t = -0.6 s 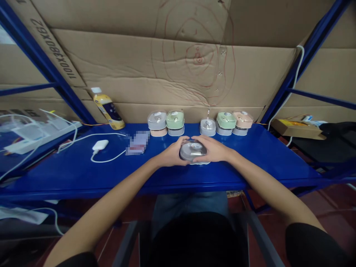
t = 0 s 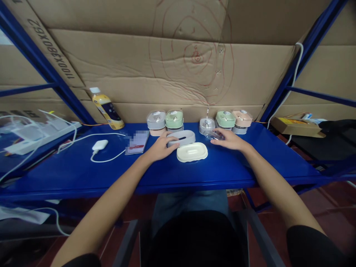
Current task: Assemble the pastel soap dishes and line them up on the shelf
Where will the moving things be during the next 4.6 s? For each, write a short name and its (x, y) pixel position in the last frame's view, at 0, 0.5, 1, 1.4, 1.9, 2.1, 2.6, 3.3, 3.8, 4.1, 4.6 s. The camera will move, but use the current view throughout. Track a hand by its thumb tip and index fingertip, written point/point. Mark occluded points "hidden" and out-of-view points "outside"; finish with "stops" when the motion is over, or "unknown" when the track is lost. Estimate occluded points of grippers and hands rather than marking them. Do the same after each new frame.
grey soap dish: (181, 138) (194, 149) (194, 152) (192, 151) (206, 119) stops
green soap dish: (174, 119) (174, 119) (174, 119) (174, 119) (179, 118) (178, 118) (192, 135) (194, 151) (196, 147) (179, 136) (196, 149)
clear soap dish lid: (214, 134) (216, 132) (195, 149) (192, 148) hidden hidden hidden hidden hidden hidden hidden
clear soap dish lid: hidden hidden hidden hidden hidden hidden hidden (196, 145) (220, 131) (219, 134) (222, 130)
cream soap dish base: (192, 153) (192, 153) (192, 157) (192, 161) hidden hidden hidden hidden hidden hidden hidden
left hand: (179, 144)/(180, 142) (190, 159)/(192, 147) (193, 164)/(191, 135) (185, 160)/(189, 138) (182, 129)/(182, 113) (181, 127)/(183, 115) (190, 145)/(195, 130) (196, 170)/(192, 134) (191, 155)/(194, 150) (179, 141)/(178, 142) (193, 159)/(194, 145)
right hand: (210, 142)/(211, 132) (210, 140)/(212, 128) (194, 163)/(186, 142) (199, 163)/(190, 142) (204, 122)/(213, 113) (201, 122)/(211, 114) (200, 114)/(211, 112) (193, 162)/(191, 136) (214, 133)/(213, 131) (212, 137)/(214, 132) (216, 129)/(215, 128)

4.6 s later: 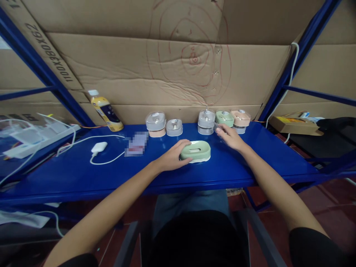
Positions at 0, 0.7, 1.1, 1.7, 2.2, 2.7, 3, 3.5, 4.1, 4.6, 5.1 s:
green soap dish: (195, 150) (188, 151) (189, 151) (188, 142) (193, 127) stops
grey soap dish: (174, 127) (174, 127) (174, 127) (174, 127) (174, 127) (175, 125) (175, 140) (195, 154) (196, 149) (173, 143) (198, 152)
clear soap dish lid: (220, 130) (192, 147) (192, 147) hidden hidden hidden hidden hidden hidden hidden hidden
clear soap dish lid: hidden hidden hidden hidden hidden hidden hidden (195, 151) (219, 126) (214, 135) (212, 134)
left hand: (193, 160)/(193, 145) (195, 166)/(187, 133) (194, 164)/(188, 136) (188, 156)/(183, 141) (191, 134)/(189, 127) (180, 136)/(178, 123) (182, 148)/(169, 136) (192, 170)/(192, 137) (191, 155)/(194, 150) (173, 149)/(173, 146) (196, 164)/(192, 140)
right hand: (215, 129)/(214, 128) (184, 161)/(188, 141) (187, 162)/(188, 140) (217, 121)/(210, 128) (216, 120)/(210, 131) (214, 122)/(210, 132) (211, 124)/(208, 133) (196, 168)/(188, 143) (212, 128)/(214, 123) (210, 132)/(209, 133) (206, 138)/(205, 131)

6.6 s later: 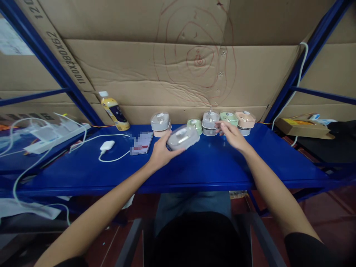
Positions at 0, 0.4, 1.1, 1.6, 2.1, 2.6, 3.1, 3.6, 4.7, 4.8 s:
grey soap dish: (183, 138) (193, 120) stops
grey soap dish: (161, 122) (161, 122) (160, 120) (161, 118) (201, 151) (198, 152) (190, 139) (199, 149) (197, 153) (197, 153)
clear soap dish lid: hidden hidden hidden hidden (203, 148) (223, 130) (222, 132) (222, 134) (200, 149) (200, 150)
left hand: (184, 147)/(175, 130) (198, 122)/(181, 114) (178, 119)/(167, 110) (170, 123)/(156, 113) (199, 165)/(203, 136) (191, 163)/(200, 152) (187, 148)/(188, 143) (195, 159)/(196, 152) (198, 168)/(195, 138) (198, 168)/(195, 139)
right hand: (220, 124)/(213, 125) (227, 117)/(220, 123) (226, 119)/(218, 124) (224, 120)/(217, 125) (202, 163)/(197, 133) (214, 136)/(216, 124) (215, 135)/(218, 127) (215, 136)/(217, 129) (198, 162)/(190, 144) (197, 162)/(189, 145)

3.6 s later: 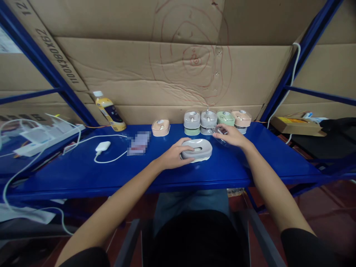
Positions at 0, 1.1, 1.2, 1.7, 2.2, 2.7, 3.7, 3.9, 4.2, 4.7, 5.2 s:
grey soap dish: (197, 148) (195, 152) (195, 152) (174, 144) (176, 134) (176, 129) stops
peach soap dish: (161, 128) (161, 128) (161, 128) (161, 128) (161, 128) (160, 127) (194, 155) (195, 156) (197, 157) (194, 150) (178, 147)
clear soap dish lid: (219, 133) (198, 149) (198, 149) hidden hidden hidden hidden hidden hidden hidden hidden
clear soap dish lid: hidden hidden hidden hidden hidden hidden (194, 152) (194, 152) (196, 151) (214, 131) (218, 131)
cream soap dish base: hidden hidden hidden hidden hidden hidden hidden (204, 168) (198, 160) stops
left hand: (193, 158)/(194, 151) (197, 168)/(192, 138) (196, 167)/(193, 139) (184, 154)/(163, 138) (174, 141)/(173, 131) (176, 138)/(169, 123) (195, 173)/(187, 139) (194, 169)/(187, 141) (195, 170)/(186, 137) (189, 158)/(194, 152) (175, 155)/(177, 153)
right hand: (212, 135)/(215, 129) (196, 161)/(187, 144) (195, 161)/(187, 144) (216, 125)/(208, 128) (211, 129)/(207, 137) (207, 132)/(206, 140) (196, 169)/(189, 143) (198, 168)/(191, 144) (195, 159)/(192, 142) (207, 132)/(207, 128) (212, 126)/(211, 129)

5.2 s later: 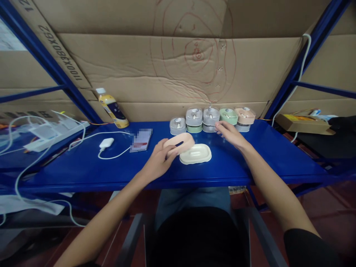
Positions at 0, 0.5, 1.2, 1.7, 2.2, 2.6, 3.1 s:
peach soap dish: (179, 144) (197, 149) (197, 152) (196, 153) (195, 153) (196, 153) (193, 153)
clear soap dish lid: (220, 128) (213, 128) (199, 147) (198, 149) (198, 150) (198, 149) (194, 148)
left hand: (176, 152)/(178, 150) (195, 159)/(196, 152) (195, 165)/(186, 136) (194, 165)/(193, 142) (196, 167)/(193, 144) (197, 168)/(193, 145) (189, 166)/(186, 145)
right hand: (214, 123)/(213, 127) (207, 133)/(209, 123) (198, 162)/(192, 139) (197, 163)/(189, 145) (198, 163)/(189, 146) (200, 163)/(190, 147) (202, 159)/(195, 136)

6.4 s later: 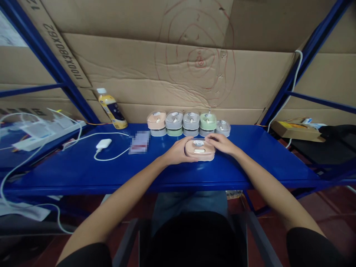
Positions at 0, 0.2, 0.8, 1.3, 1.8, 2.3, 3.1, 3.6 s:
peach soap dish: (200, 150) (198, 149) (197, 147) (175, 139) (175, 141) (196, 149) (198, 151) (236, 150)
clear soap dish lid: (199, 145) (198, 146) (219, 134) (217, 142) (217, 142) (218, 141) (198, 147) (238, 147)
left hand: (197, 162)/(195, 138) (198, 163)/(196, 138) (193, 155)/(196, 149) (173, 145)/(172, 141) (174, 149)/(172, 135) (196, 160)/(193, 139) (197, 164)/(193, 136) (195, 155)/(192, 139)
right hand: (205, 142)/(203, 141) (197, 161)/(194, 138) (212, 141)/(214, 134) (216, 154)/(214, 139) (215, 154)/(213, 137) (216, 153)/(212, 136) (197, 162)/(191, 142) (239, 161)/(233, 140)

